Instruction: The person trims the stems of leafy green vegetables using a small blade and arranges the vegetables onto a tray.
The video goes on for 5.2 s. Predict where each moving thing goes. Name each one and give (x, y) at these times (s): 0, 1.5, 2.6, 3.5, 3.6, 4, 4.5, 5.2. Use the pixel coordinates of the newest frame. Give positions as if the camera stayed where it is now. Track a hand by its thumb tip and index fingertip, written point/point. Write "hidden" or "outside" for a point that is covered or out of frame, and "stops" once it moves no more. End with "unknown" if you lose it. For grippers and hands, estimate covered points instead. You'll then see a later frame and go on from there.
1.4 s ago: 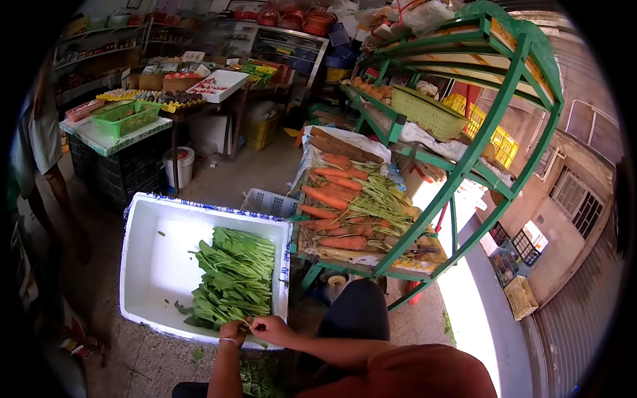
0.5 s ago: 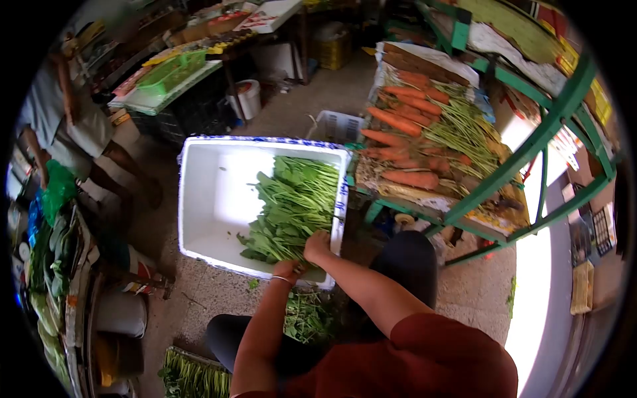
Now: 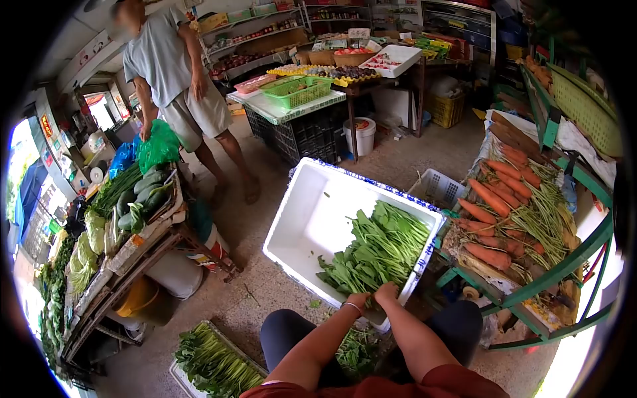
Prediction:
left hand: (368, 291)/(370, 293) (362, 288)/(367, 290) (363, 280)/(370, 289) (353, 288)/(354, 287) (353, 288)/(354, 287) (351, 289)/(351, 287) stops
right hand: (376, 294)/(387, 289) (366, 291)/(375, 294) (354, 300)/(360, 297) (376, 281)/(373, 264) (371, 282)/(368, 270) (369, 288)/(369, 285) (376, 299)/(379, 299) (359, 290)/(358, 295)

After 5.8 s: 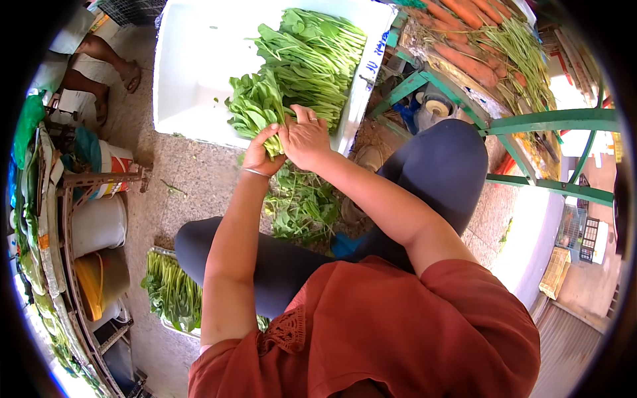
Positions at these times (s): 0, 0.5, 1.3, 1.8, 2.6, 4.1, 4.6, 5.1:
bunch of leafy greens: (257, 107) (241, 99) (250, 89) (301, 80) (304, 76) (232, 80) (215, 106) (253, 115)
left hand: (276, 125)/(281, 118) (239, 115)/(265, 107) (273, 125)/(283, 118) (304, 142)/(291, 105) (312, 135)/(293, 107) (268, 125)/(269, 108) (254, 144)/(267, 129) (253, 148)/(273, 148)
right hand: (278, 129)/(289, 113) (290, 96)/(269, 120) (268, 101)/(270, 116) (284, 131)/(290, 109) (290, 122)/(294, 110) (241, 135)/(259, 98) (258, 183)/(243, 138) (255, 174)/(256, 170)

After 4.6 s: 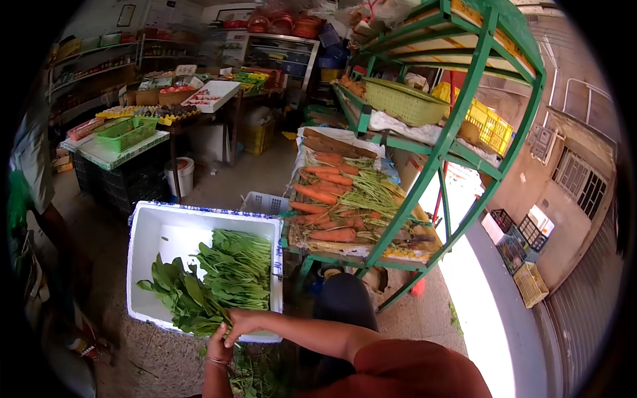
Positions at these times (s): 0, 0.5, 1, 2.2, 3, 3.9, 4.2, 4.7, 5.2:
bunch of leafy greens: (191, 298) (214, 306) (209, 320) (242, 358) (253, 362) (237, 378) (234, 384) (240, 386) (242, 389)
small black blade: hidden hidden hidden hidden hidden hidden (251, 360) (244, 363) (237, 359)
left hand: (220, 323)/(225, 315) (219, 327)/(231, 328) (246, 356)/(235, 323) (245, 353)/(240, 338) (235, 350)/(234, 337) (242, 370)/(230, 354) (242, 378)/(227, 363) (249, 382)/(239, 366) (251, 387)/(243, 374)
right hand: (229, 345)/(211, 320) (224, 345)/(223, 344) (242, 352)/(242, 352) (222, 341)/(219, 322) (255, 240)/(256, 223) (245, 332)/(244, 332) (246, 363)/(233, 355) (242, 367)/(231, 356) (242, 359)/(233, 359)

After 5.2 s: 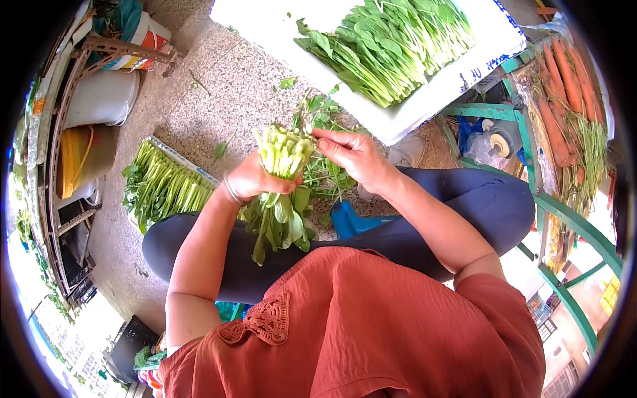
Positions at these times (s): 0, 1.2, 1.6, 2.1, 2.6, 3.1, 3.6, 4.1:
bunch of leafy greens: (282, 184) (287, 206) (288, 211) (287, 210) (289, 213) (289, 201) (288, 152) (293, 146)
small black blade: (313, 138) (324, 184) (323, 188) (333, 174) (319, 150) (312, 160) (315, 143) (326, 118)
left hand: (294, 191)/(302, 163) (291, 229)/(310, 204) (286, 238)/(307, 215) (283, 236)/(309, 218) (283, 241)/(316, 213) (297, 222)/(312, 199) (303, 149)/(297, 128) (304, 147)/(295, 119)
right hand: (319, 146)/(308, 132) (330, 193)/(302, 163) (324, 199)/(298, 171) (319, 194)/(297, 165) (324, 160)/(311, 150) (317, 171)/(298, 155) (310, 150)/(302, 117) (323, 125)/(313, 102)

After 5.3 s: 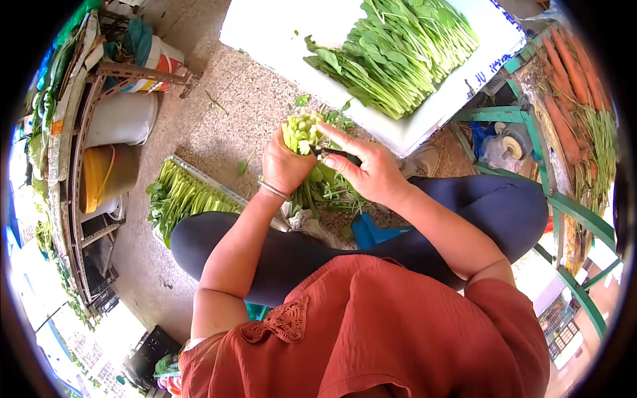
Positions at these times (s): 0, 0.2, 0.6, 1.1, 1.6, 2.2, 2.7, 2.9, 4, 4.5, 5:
bunch of leafy greens: (307, 151) (314, 152) (322, 151) (309, 139) (315, 137) (319, 138) (323, 139) (323, 142) (325, 147) (317, 165) (321, 160)
small black blade: (336, 154) (321, 146) (326, 146) (332, 151) (327, 140) (338, 134) (349, 131) (357, 116) (351, 122) (353, 146) (350, 125)
left hand: (321, 147)/(305, 125) (328, 148)/(312, 126) (335, 150)/(314, 132) (323, 144)/(303, 124) (329, 142)/(307, 122) (332, 141)/(315, 120) (332, 144)/(319, 119) (334, 148)/(321, 122) (339, 149)/(329, 124) (333, 161)/(334, 134) (336, 163)/(338, 139)
right hand: (326, 161)/(323, 126) (327, 156)/(317, 132) (331, 149)/(321, 127) (336, 159)/(323, 137) (339, 148)/(327, 130) (335, 142)/(329, 119) (347, 135)/(338, 121) (359, 125)/(348, 105) (351, 124)/(341, 113) (349, 152)/(340, 123) (352, 133)/(345, 120)

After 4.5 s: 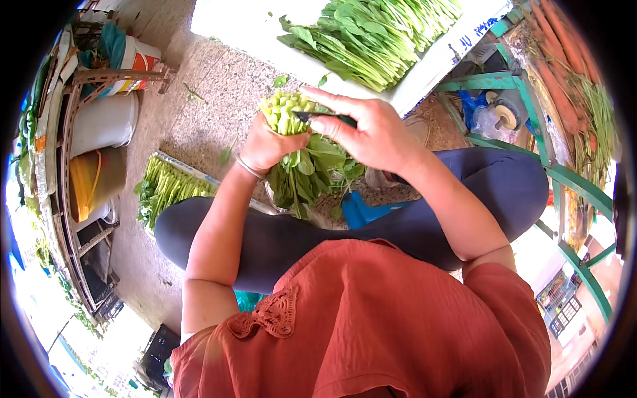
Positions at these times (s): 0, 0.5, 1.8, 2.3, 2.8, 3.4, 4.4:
bunch of leafy greens: (294, 144) (299, 137) (156, 186) stops
small black blade: (322, 118) (321, 97) (294, 136) (295, 136) (296, 140) (291, 132) (343, 115)
left hand: (307, 137)/(307, 109) (311, 139)/(311, 114) (167, 168)/(147, 168) (164, 168)/(149, 172) (145, 164)/(138, 173) (139, 165)/(124, 173) (248, 216)/(224, 164)
right hand: (318, 125)/(307, 95) (323, 105)/(316, 93) (292, 137)/(297, 130) (293, 140)/(296, 132) (293, 143)/(298, 136) (288, 135)/(292, 122) (355, 116)/(347, 113)

